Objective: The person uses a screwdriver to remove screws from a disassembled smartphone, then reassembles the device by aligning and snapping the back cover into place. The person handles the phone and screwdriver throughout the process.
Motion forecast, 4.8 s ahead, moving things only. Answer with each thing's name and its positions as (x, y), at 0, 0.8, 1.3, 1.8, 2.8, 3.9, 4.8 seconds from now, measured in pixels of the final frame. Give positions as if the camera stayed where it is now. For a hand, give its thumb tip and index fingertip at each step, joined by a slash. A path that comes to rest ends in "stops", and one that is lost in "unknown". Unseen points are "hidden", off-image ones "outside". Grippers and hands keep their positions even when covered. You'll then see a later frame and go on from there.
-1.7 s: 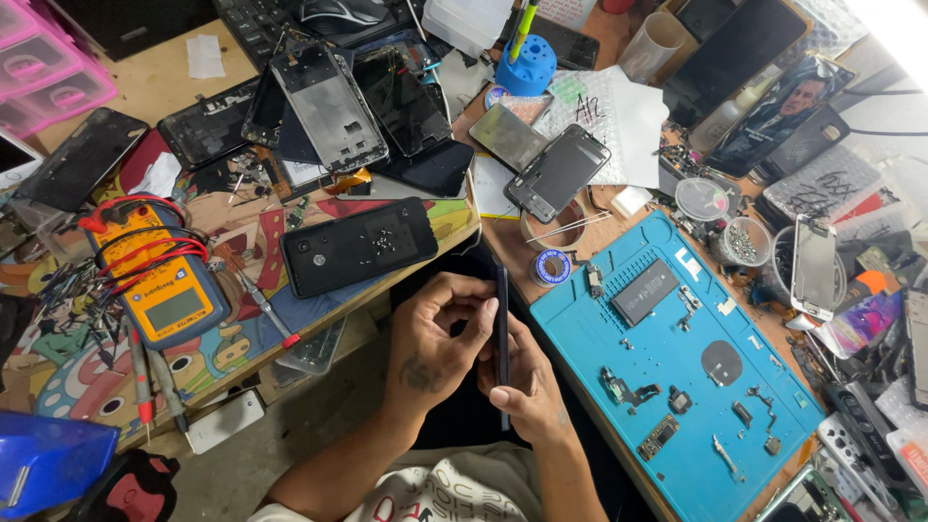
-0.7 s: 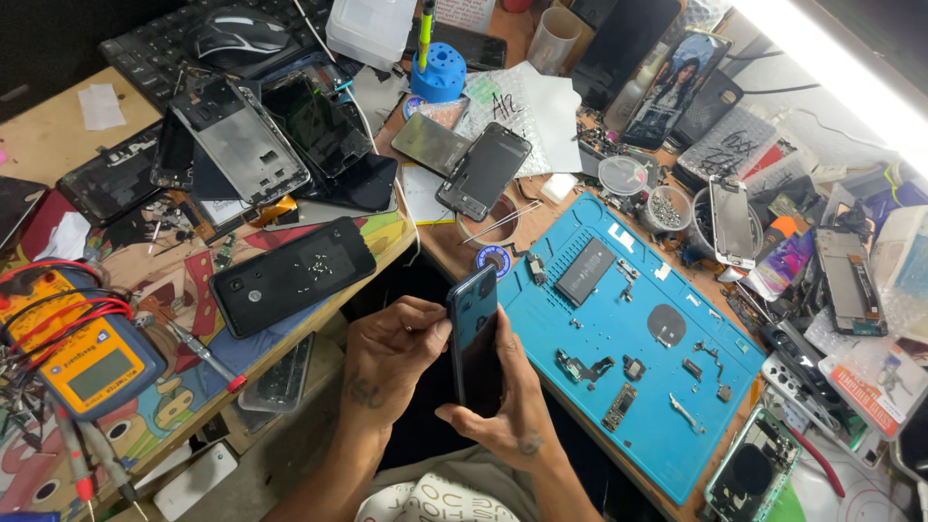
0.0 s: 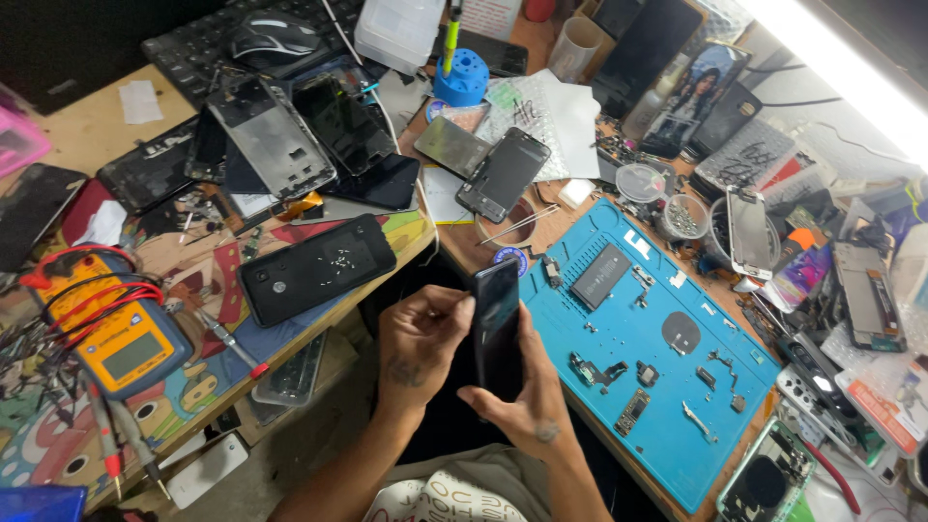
black smartphone: (497, 329) (506, 326) (506, 328) (510, 325) (578, 341) (616, 350) (642, 361)
left hand: (470, 299)/(474, 304) (487, 302)/(484, 294) (482, 303)/(483, 297) (482, 297)/(485, 300) (575, 290)/(587, 248) (616, 307)/(642, 269) (643, 346)/(633, 288)
right hand: (463, 396)/(514, 301) (471, 382)/(523, 297) (464, 388)/(532, 295) (466, 384)/(533, 292) (568, 385)/(590, 306) (601, 394)/(626, 319) (614, 408)/(666, 329)

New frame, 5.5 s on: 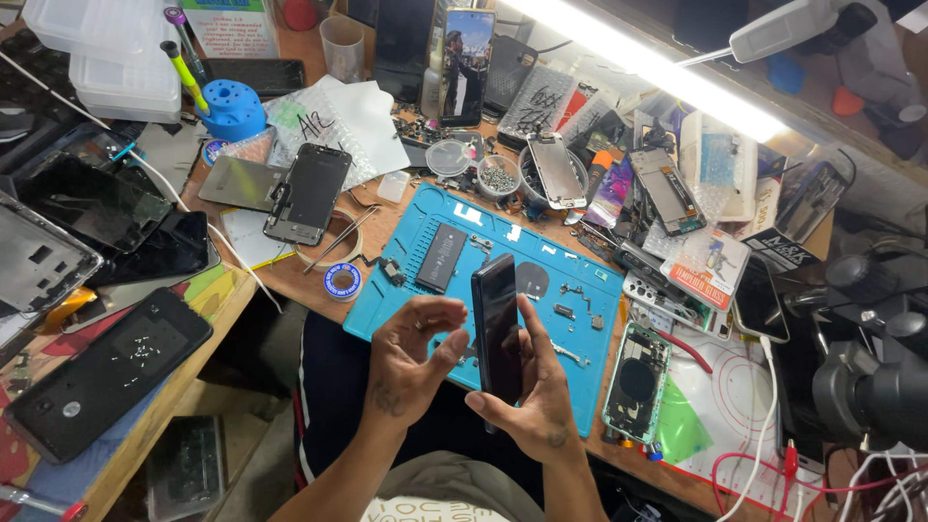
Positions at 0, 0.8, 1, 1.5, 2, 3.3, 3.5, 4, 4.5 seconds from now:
black smartphone: (497, 336) (465, 382) (464, 399) (468, 332) (421, 290) (415, 283) (413, 282) (404, 275) (401, 273)
left hand: (467, 335)/(461, 307) (442, 374)/(447, 361) (450, 386)/(455, 370) (350, 313)/(389, 273) (472, 301)/(426, 288) (460, 300)/(424, 290) (457, 298)/(417, 286) (454, 297)/(395, 274) (442, 294)/(379, 257)
right hand: (472, 397)/(522, 299) (517, 363)/(516, 309) (503, 379)/(491, 354) (524, 337)/(521, 320) (443, 346)/(456, 320) (472, 348)/(466, 337) (470, 348)/(462, 336) (458, 338)/(454, 321) (452, 326)/(461, 310)

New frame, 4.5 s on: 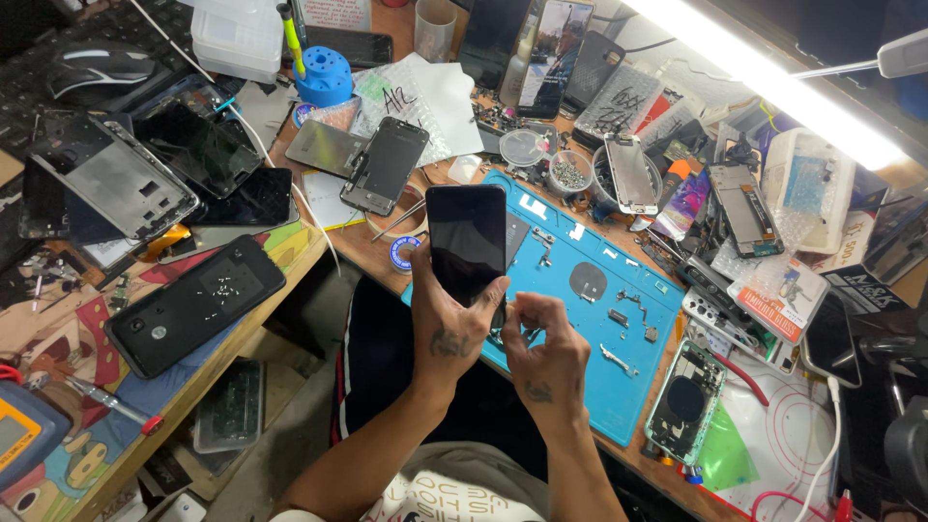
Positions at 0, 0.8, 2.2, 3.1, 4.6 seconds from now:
black smartphone: (468, 254) (468, 248) (59, 259) outside (399, 242)
left hand: (506, 279)/(449, 235) (497, 276)/(448, 228) (130, 271)/outside (39, 294)/outside (445, 271)/(397, 212)
right hand: (509, 313)/(520, 298) (505, 315)/(498, 284) (175, 299)/(150, 292) (155, 317)/(119, 306) (451, 307)/(445, 289)

